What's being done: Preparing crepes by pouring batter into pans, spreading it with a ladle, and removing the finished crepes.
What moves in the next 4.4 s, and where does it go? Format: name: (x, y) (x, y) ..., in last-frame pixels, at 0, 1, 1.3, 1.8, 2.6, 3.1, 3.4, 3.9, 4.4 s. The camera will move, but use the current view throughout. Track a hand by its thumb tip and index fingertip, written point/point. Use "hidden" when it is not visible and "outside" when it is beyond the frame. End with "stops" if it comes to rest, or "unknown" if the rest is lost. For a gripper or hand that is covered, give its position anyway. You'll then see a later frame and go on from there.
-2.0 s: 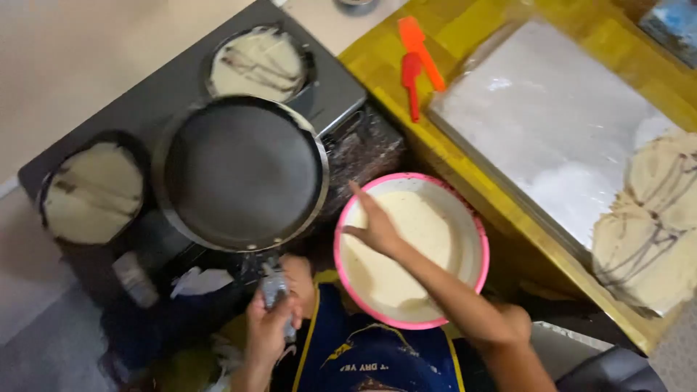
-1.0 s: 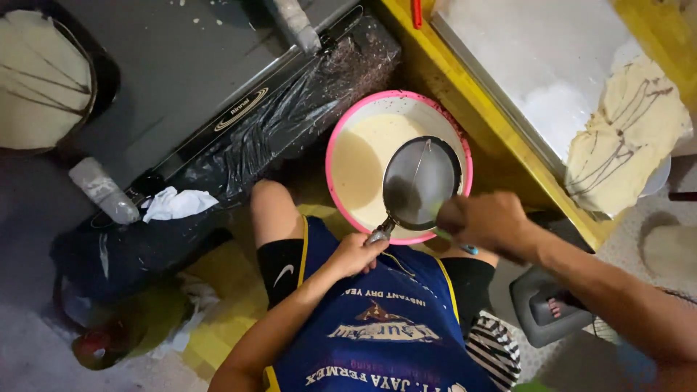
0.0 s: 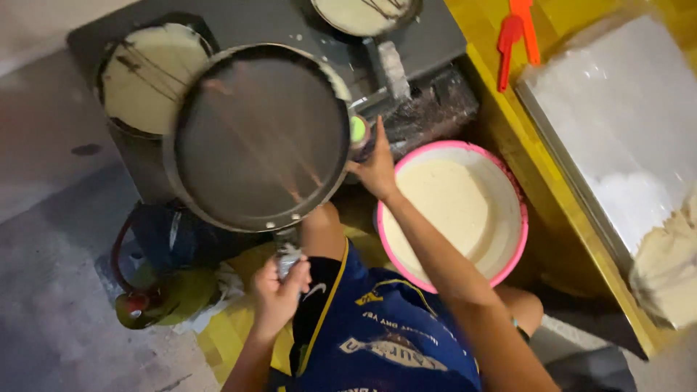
black frying pan with wrapped handle: (259, 139) (451, 194) (457, 191) (442, 178) (481, 221) (503, 218) (515, 229) (488, 214) (460, 209)
ladle with green handle: (521, 291) (538, 266) (521, 242) (549, 208) (536, 240) (569, 246) (556, 240) (491, 280) (480, 286)
left hand: (303, 264)/(305, 263) (403, 231)/(380, 229) (417, 227)/(403, 242) (400, 223)/(400, 246) (456, 242)/(438, 255) (443, 272)/(430, 277) (450, 281)/(437, 288) (398, 249)/(394, 245) (385, 239)/(386, 241)
right hand: (340, 164)/(380, 117) (575, 308)/(570, 292) (549, 294)/(552, 267) (572, 262)/(571, 240) (554, 294)/(565, 270) (592, 316)/(607, 292) (582, 303)/(599, 280) (510, 311)/(510, 305) (488, 296)/(492, 296)

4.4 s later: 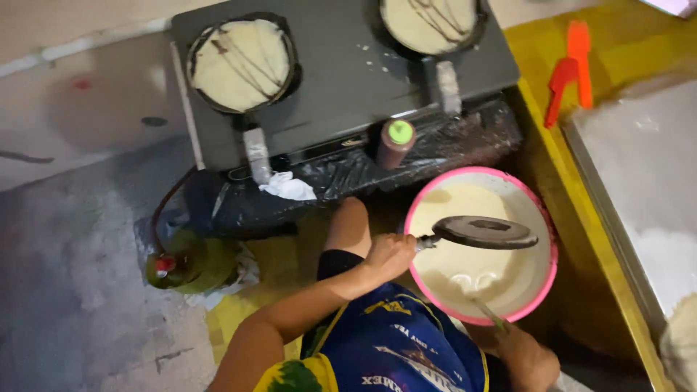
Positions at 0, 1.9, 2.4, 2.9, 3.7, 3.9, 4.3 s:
black frying pan with wrapped handle: (484, 232) (234, 72) stops
black frying pan with wrapped handle: (241, 64) outside outside (472, 120) (352, 164) (410, 197) (494, 262)
chocolate squeeze bottle with green cap: (395, 144) (395, 144) (395, 144) (395, 144) (453, 171) (491, 243) (545, 336)
ladle with green handle: (490, 314) (501, 329) stops
crepe with chocolate stripes: (240, 64) outside outside stops
right hand: (497, 325)/(501, 327) outside outside (497, 240)/(472, 242) (431, 179)/(468, 154) (457, 252)/(485, 215) (512, 335)/(539, 307)

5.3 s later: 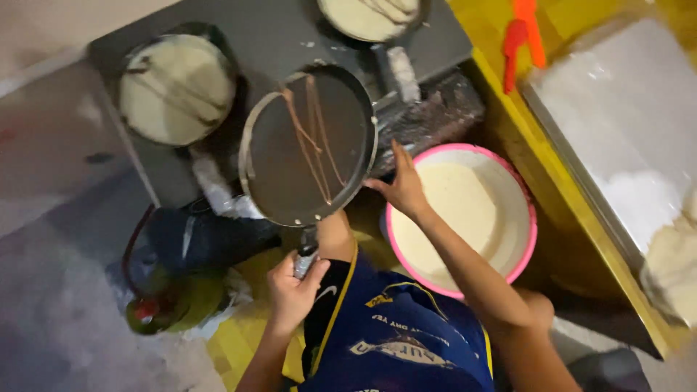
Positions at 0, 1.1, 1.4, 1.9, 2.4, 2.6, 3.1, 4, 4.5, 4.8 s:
black frying pan with wrapped handle: (308, 145) (467, 195) (483, 198) (465, 186) (516, 197) (499, 223) (520, 216) (476, 217) (484, 208) (458, 185)
ladle with green handle: hidden (529, 265) (516, 235) (551, 203) (531, 222) (530, 227) (566, 230) (509, 264) (478, 281) (485, 284)
left hand: (325, 261)/(316, 262) (417, 231)/(394, 236) (431, 224)/(414, 238) (414, 233)/(412, 251) (455, 234)/(445, 251) (460, 235)/(440, 247) (445, 257)/(432, 262) (408, 251)/(390, 243) (407, 239)/(398, 226) (408, 241)/(397, 240)
right hand: (370, 184)/(400, 145) (575, 315)/(576, 299) (556, 297)/(560, 271) (590, 270)/(592, 243) (572, 289)/(576, 262) (560, 287)/(569, 263) (590, 304)/(606, 280) (538, 303)/(542, 295) (485, 305)/(492, 294) (511, 264)/(519, 262)

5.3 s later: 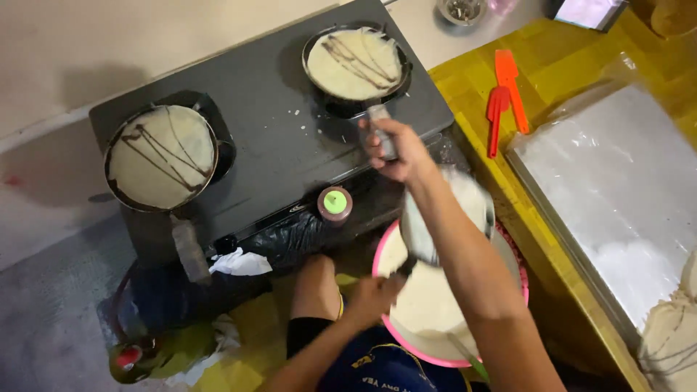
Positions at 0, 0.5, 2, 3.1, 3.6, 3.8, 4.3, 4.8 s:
black frying pan with wrapped handle: (448, 216) (364, 67) (358, 94) stops
black frying pan with wrapped handle: (354, 65) (574, 189) (465, 196) (454, 303) (481, 319) (464, 293) (171, 200) (432, 275)
chocolate squeeze bottle with green cap: (334, 205) (334, 205) (334, 205) (496, 363) (553, 387) (548, 362) (340, 206) (338, 201)
crepe with chocolate stripes: (354, 64) (565, 187) outside stops
left hand: (401, 280)/(392, 298) (371, 128)/(379, 142) (483, 346)/(471, 311) (403, 355)/(393, 352) (426, 364)/(410, 364) (412, 347)/(400, 350) (255, 313)/(248, 310) (382, 337)/(363, 339)
right hand: (375, 125)/(365, 127) (576, 304)/(551, 284) (475, 306)/(449, 301) (463, 367)/(495, 338) (512, 381)/(553, 368) (506, 351)/(549, 344) (322, 223)/(347, 191) (483, 363)/(488, 361)

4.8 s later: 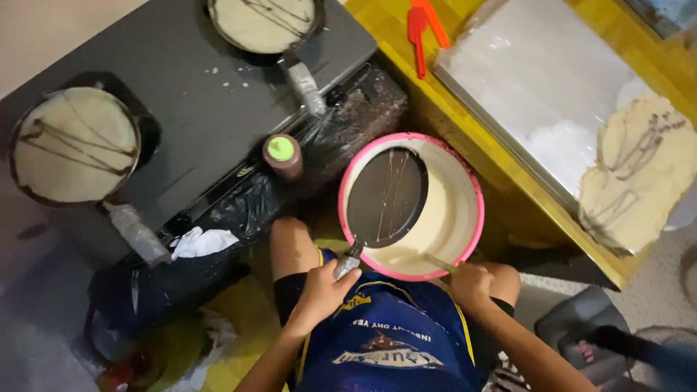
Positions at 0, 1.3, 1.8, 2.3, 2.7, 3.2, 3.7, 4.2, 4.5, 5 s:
black frying pan with wrapped handle: (387, 197) (397, 175) (405, 164) (427, 200) (442, 200) (458, 201) (432, 201) (419, 198) (397, 192) (391, 210)
ladle with green handle: (441, 264) (469, 194) (464, 200) (461, 202) (488, 199) (453, 216) (459, 253) (442, 264) stops
left hand: (357, 268)/(341, 277) (363, 217)/(358, 234) (391, 240)/(389, 248) (394, 230)/(381, 246) (392, 253)/(383, 264) (415, 266)/(407, 276) (364, 250)/(347, 244) (355, 236)/(347, 230) (349, 238)/(349, 240) (302, 215)/(303, 225)
right hand: (458, 273)/(461, 271) (514, 247)/(515, 221) (522, 257)/(516, 229) (494, 250)/(500, 229) (516, 260)/(525, 235) (499, 269)/(504, 245) (483, 277)/(488, 270) (444, 286)/(454, 270) (430, 262)/(437, 246) (131, 216)/(128, 230)

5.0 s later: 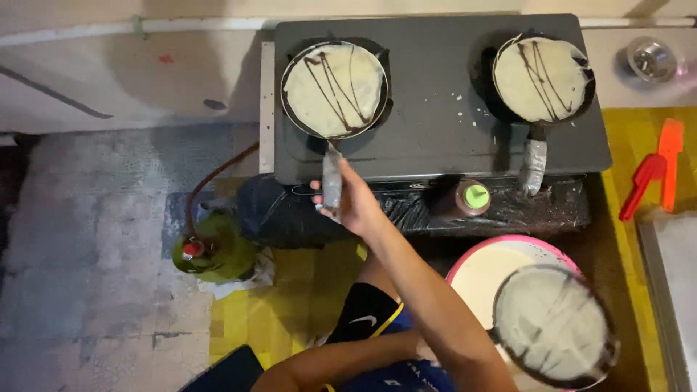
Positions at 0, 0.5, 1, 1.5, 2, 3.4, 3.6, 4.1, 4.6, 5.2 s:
black frying pan with wrapped handle: (334, 90) (535, 83) (607, 316) outside outside (516, 236) (537, 251) (479, 190) (353, 167) (536, 355)
black frying pan with wrapped handle: (553, 324) (373, 96) (315, 79) (310, 85) stops
chocolate squeeze bottle with green cap: (463, 200) (463, 200) (463, 200) (463, 200) (463, 200) (463, 200) (463, 200) (474, 209) (485, 218) outside
crepe with chocolate stripes: (334, 89) (533, 81) (605, 313) outside outside outside outside outside stops
left hand: (450, 259)/(438, 264) (367, 179)/(369, 190) (321, 152)/(324, 152) unknown
right hand: (338, 165)/(321, 170) (561, 250)/(518, 214) outside outside outside outside outside (622, 352)/(628, 341) (463, 210)/(493, 202) outside/(587, 391)

